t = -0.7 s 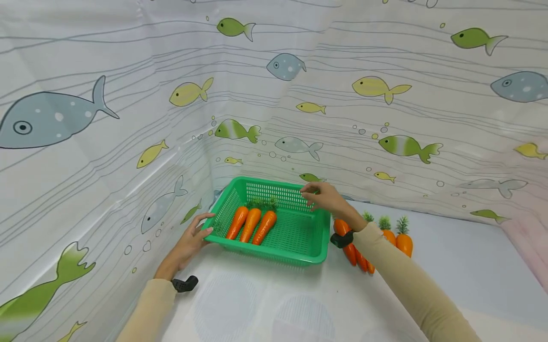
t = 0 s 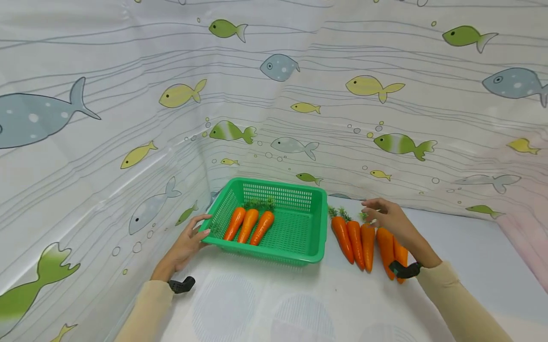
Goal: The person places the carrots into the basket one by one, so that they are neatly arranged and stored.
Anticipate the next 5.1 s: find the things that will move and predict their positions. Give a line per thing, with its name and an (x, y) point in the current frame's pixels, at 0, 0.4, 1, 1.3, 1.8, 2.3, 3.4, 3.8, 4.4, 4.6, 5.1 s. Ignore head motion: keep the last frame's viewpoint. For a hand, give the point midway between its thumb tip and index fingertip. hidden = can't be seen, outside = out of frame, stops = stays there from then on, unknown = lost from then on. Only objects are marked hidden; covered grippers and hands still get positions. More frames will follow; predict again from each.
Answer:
orange toy carrot: (401, 254) (401, 254) (401, 254) (401, 254) (399, 251) (401, 252) (400, 235) (389, 231) (370, 231) (364, 231) (352, 231)
right hand: (360, 208) (388, 223) (402, 233) (399, 232) (393, 233) (392, 236) (400, 215) (389, 213) (369, 209) (362, 209) (347, 207)

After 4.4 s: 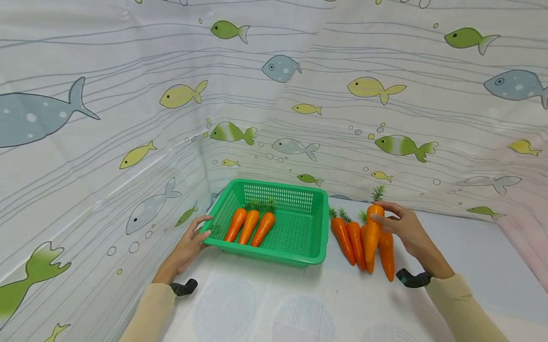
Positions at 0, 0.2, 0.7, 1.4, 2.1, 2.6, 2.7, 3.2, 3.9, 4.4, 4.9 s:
orange toy carrot: (372, 233) (366, 232) (352, 230) (334, 226) (307, 224) (293, 222) (290, 222) (282, 224) (276, 229) stops
right hand: (371, 211) (363, 210) (349, 208) (330, 204) (301, 203) (285, 202) (283, 203) (275, 208) (272, 215) (273, 214) (292, 197)

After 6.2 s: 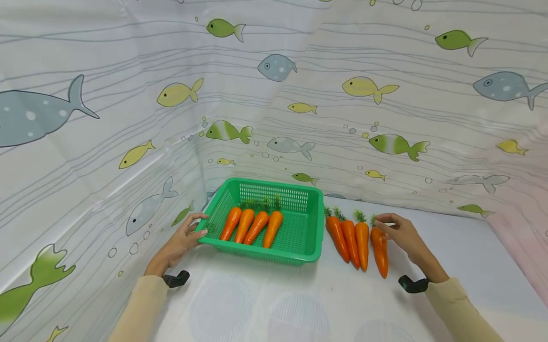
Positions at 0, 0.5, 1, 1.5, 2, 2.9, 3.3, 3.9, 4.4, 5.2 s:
orange toy carrot: (380, 251) (380, 251) (382, 250) (382, 249) (384, 248) (387, 234) (382, 229) (366, 223) (346, 221) (316, 216)
right hand: (372, 220) (375, 227) (370, 231) (370, 233) (371, 232) (380, 216) (376, 211) (361, 206) (342, 201) (310, 198)

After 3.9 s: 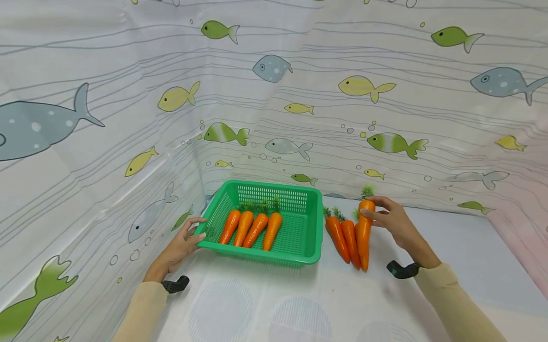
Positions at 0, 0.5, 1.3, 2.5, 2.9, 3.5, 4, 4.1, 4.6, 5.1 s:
orange toy carrot: (365, 223) (345, 221) (315, 218) (285, 230) stops
right hand: (360, 205) (341, 201) (309, 199) (277, 213) (276, 216) (279, 218) (291, 201) (295, 199) (333, 200) (358, 218)

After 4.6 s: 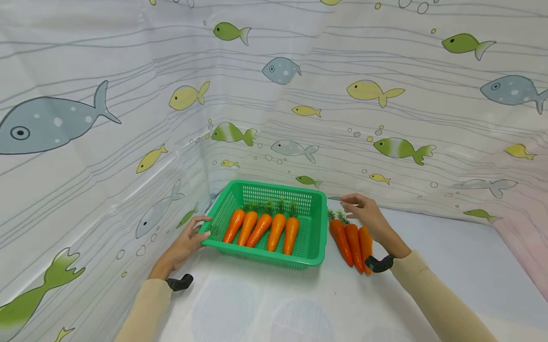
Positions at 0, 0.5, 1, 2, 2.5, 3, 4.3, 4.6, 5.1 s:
orange toy carrot: (366, 247) (366, 247) (366, 247) (366, 249) (369, 245) (368, 239) (312, 213) (299, 212) (278, 212)
right hand: (338, 203) (363, 222) (361, 235) (358, 233) (362, 229) (362, 219) (305, 195) (292, 194) (271, 196)

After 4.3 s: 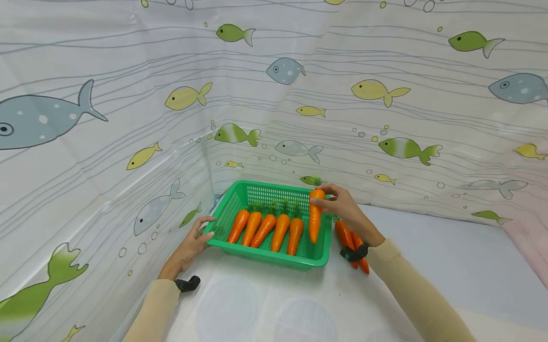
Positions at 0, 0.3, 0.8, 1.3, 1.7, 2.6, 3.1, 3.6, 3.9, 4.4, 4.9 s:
orange toy carrot: (316, 214) (302, 212) (281, 213) (260, 217) (252, 220) (235, 222) stops
right hand: (310, 196) (296, 195) (274, 196) (254, 201) (247, 203) (236, 208) (241, 205) (275, 198) (301, 198) (340, 214) (355, 227)

